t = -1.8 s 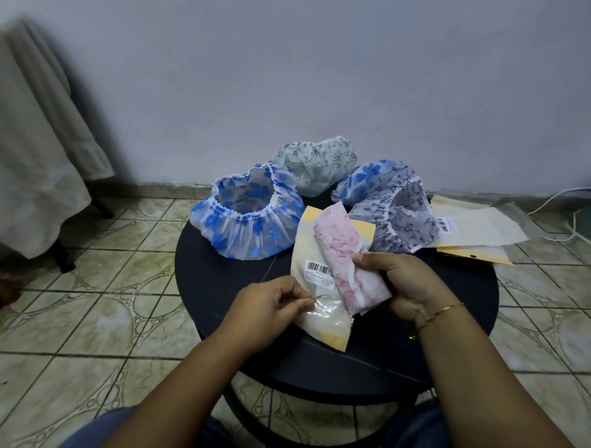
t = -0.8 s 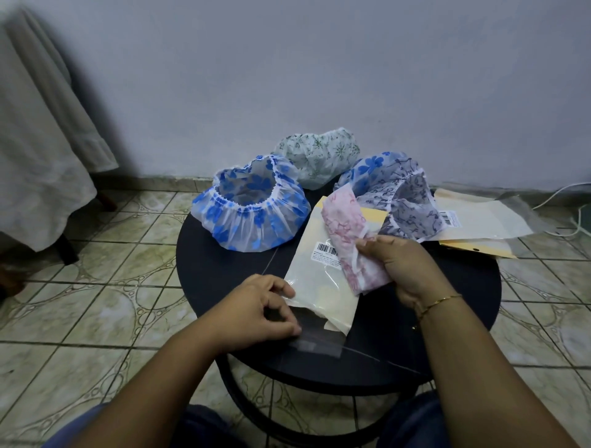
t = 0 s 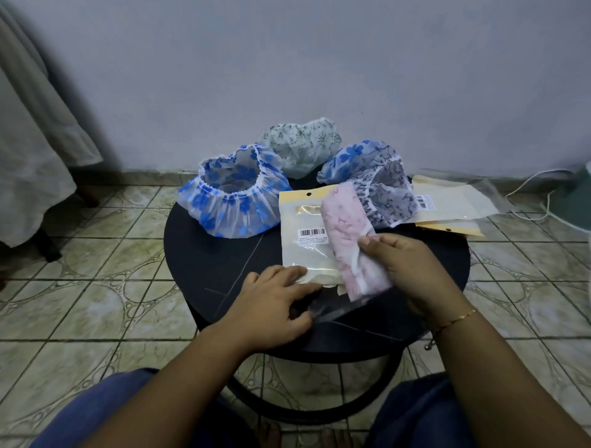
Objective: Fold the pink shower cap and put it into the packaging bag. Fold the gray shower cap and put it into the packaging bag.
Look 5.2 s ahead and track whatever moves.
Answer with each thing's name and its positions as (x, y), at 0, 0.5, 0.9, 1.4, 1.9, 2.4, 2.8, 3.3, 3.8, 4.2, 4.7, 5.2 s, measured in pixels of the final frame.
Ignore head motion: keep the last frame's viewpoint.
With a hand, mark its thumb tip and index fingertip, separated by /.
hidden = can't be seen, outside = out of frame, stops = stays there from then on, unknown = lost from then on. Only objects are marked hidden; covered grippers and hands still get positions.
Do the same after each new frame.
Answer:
pink shower cap: (354, 241) (364, 322) (358, 318) (341, 304) (335, 308) (328, 289) hidden hidden hidden hidden hidden hidden
packaging bag with yellow header: (312, 242) (319, 238) (321, 239) (318, 238) (317, 239) (315, 241) (314, 243) (313, 245) (313, 257) (311, 259) (394, 213) (469, 215)
gray patterned shower cap: (383, 192) (383, 192) (383, 192) (383, 192) (383, 192) (383, 192) (383, 192) (383, 192) (383, 192) (383, 192) (383, 192) (398, 191)
left hand: (312, 312)/(324, 277) (329, 312)/(333, 278) (332, 314)/(331, 261) (338, 322)/(329, 262) (341, 324)/(329, 261) (330, 321)/(327, 270) (326, 324)/(324, 277) (323, 323)/(321, 283) (301, 265)/(309, 265) (292, 285)/(282, 257) (369, 241)/(374, 226) (383, 240)/(395, 226)
right hand: (355, 241)/(351, 249) (365, 314)/(355, 293) (366, 304)/(351, 308) (354, 285)/(347, 280) (335, 333)/(323, 301) (326, 309)/(326, 295) (329, 299)/(326, 295) (324, 297)/(316, 277) (355, 260)/(352, 257) (333, 288)/(341, 253) (414, 249)/(432, 216) (485, 239)/(497, 224)

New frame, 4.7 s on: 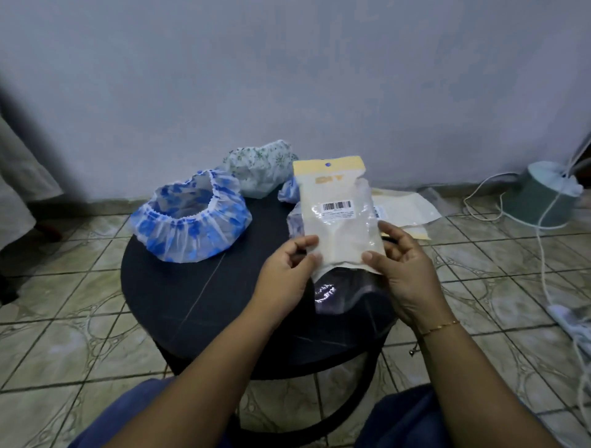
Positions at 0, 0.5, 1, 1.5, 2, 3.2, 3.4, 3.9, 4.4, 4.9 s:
packaging bag with yellow header: (339, 224) (412, 223) (397, 220) stops
gray patterned shower cap: (295, 222) (350, 199) (343, 199) (326, 205) (281, 239) (264, 259) (267, 265) (264, 256) (267, 275) (264, 277)
left hand: (318, 252)/(320, 238) (339, 250)/(350, 236) (321, 246)/(330, 235) (307, 244)/(309, 239) (263, 253)/(262, 269) (218, 242)/(218, 257) (205, 246)/(202, 257) (217, 253)/(220, 240) (254, 237)/(248, 270) (283, 252)/(256, 260)
right hand: (360, 256)/(373, 225) (428, 242)/(439, 228) (414, 228)/(412, 214) (387, 228)/(393, 212) (330, 236)/(322, 229) (321, 268)/(324, 268) (332, 265)/(328, 268) (332, 239)/(322, 267) (307, 261)/(291, 270) (287, 257)/(274, 266)

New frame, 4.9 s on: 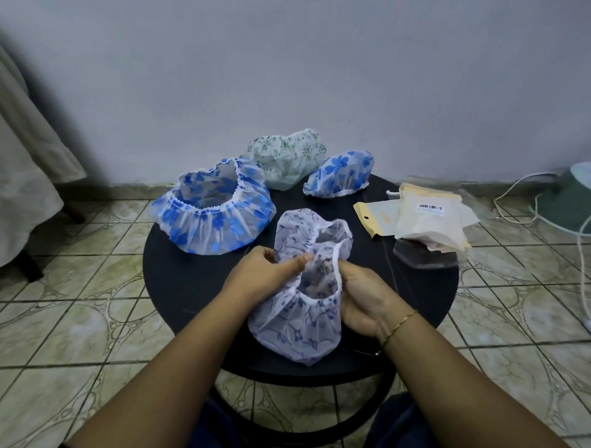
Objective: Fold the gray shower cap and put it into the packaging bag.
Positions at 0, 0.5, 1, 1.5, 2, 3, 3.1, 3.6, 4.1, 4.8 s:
gray patterned shower cap: (303, 285) (296, 273) (296, 276) (295, 289) (306, 289) (319, 297) (319, 299) (310, 289) (304, 285) (306, 286)
left hand: (313, 252)/(280, 257) (262, 257)/(243, 263) (243, 269)/(224, 266) (251, 242)/(227, 279) (232, 226)/(234, 275) (242, 255)/(246, 270) (245, 246)/(243, 274) (219, 251)/(211, 265) (228, 271)/(228, 273) (240, 223)/(234, 266)
right hand: (316, 258)/(300, 266) (363, 277)/(355, 271) (382, 269)/(380, 255) (362, 269)/(374, 305) (372, 270)/(384, 313) (391, 256)/(384, 281) (394, 250)/(388, 283) (401, 254)/(402, 276) (374, 294)/(381, 281) (369, 276)/(398, 309)

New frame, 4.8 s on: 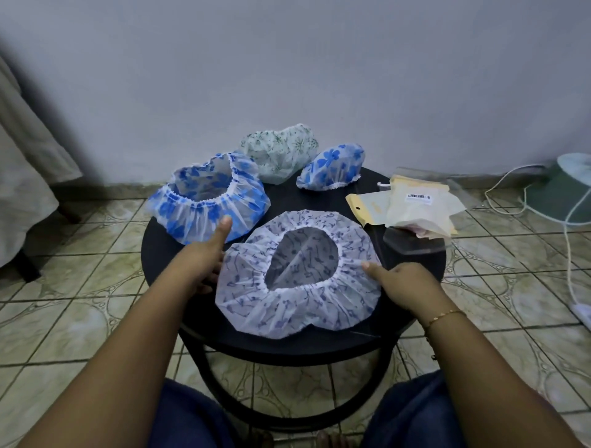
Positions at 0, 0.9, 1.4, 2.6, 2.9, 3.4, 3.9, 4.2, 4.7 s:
gray patterned shower cap: (299, 272) (305, 281) (304, 284) (303, 277) (305, 277) (303, 274) (301, 275) (310, 301) (299, 290)
left hand: (235, 213)/(230, 256) (228, 248)/(224, 266) (219, 254)/(213, 262) (234, 242)/(213, 235) (286, 264)/(284, 239) (300, 267)/(283, 235) (298, 328)/(288, 250) (310, 276)/(288, 232) (295, 262)/(288, 240)
right hand: (360, 262)/(387, 292) (393, 250)/(388, 258) (388, 250)/(386, 267) (390, 246)/(392, 274) (324, 271)/(344, 245) (363, 256)/(366, 248) (345, 305)/(372, 261) (348, 258)/(356, 249) (311, 277)/(328, 244)

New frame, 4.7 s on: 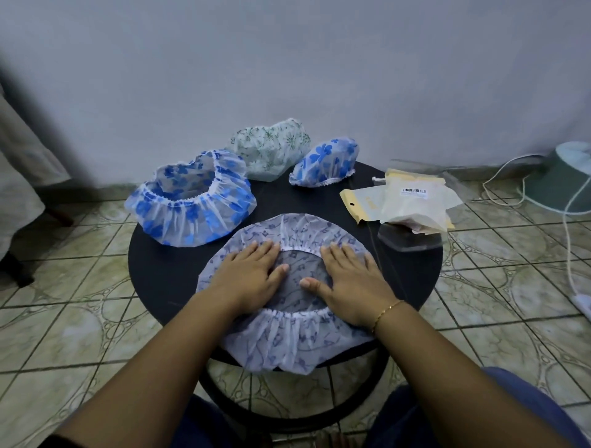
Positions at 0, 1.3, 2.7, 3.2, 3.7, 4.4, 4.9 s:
gray patterned shower cap: (291, 291) (295, 281) (301, 280) (304, 280) (315, 287) (292, 281) (277, 289)
left hand: (287, 262)/(280, 239) (279, 252)/(261, 223) (299, 303)/(273, 246) (313, 302)/(290, 245) (258, 311)/(277, 278) (231, 311)/(233, 277) (208, 294)/(207, 284)
right hand: (303, 278)/(320, 242) (333, 255)/(341, 229) (370, 241)/(345, 239) (332, 242)/(314, 231) (385, 236)/(371, 245) (376, 270)/(351, 269) (360, 283)/(335, 265)

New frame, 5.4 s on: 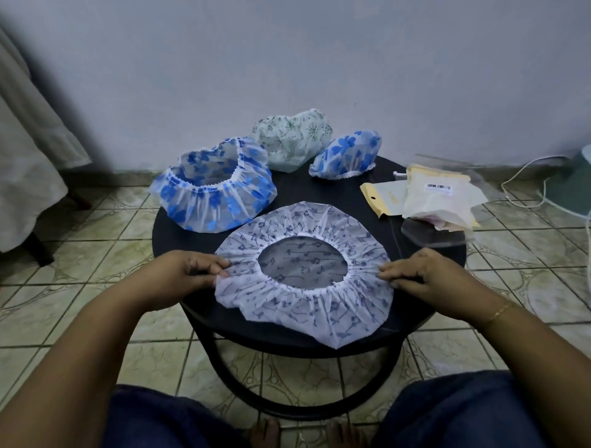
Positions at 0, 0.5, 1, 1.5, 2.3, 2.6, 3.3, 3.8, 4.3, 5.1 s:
gray patterned shower cap: (303, 272) (304, 241) (308, 247) (308, 251) (306, 253) (306, 253) (318, 257) (325, 260) (298, 271) (319, 266)
left hand: (219, 281)/(231, 277) (227, 240)/(228, 255) (227, 234)/(227, 249) (236, 235)/(228, 244) (301, 254)/(283, 221) (300, 253)/(260, 223) (314, 248)/(319, 223) (310, 246)/(305, 225) (270, 253)/(270, 256) (301, 273)/(315, 252)
right hand: (388, 282)/(372, 270) (374, 258)/(379, 278) (376, 244)/(386, 264) (381, 243)/(388, 252) (319, 253)/(324, 223) (329, 242)/(331, 222) (329, 246)/(328, 224) (352, 257)/(354, 231) (345, 246)/(341, 236) (331, 247)/(321, 237)

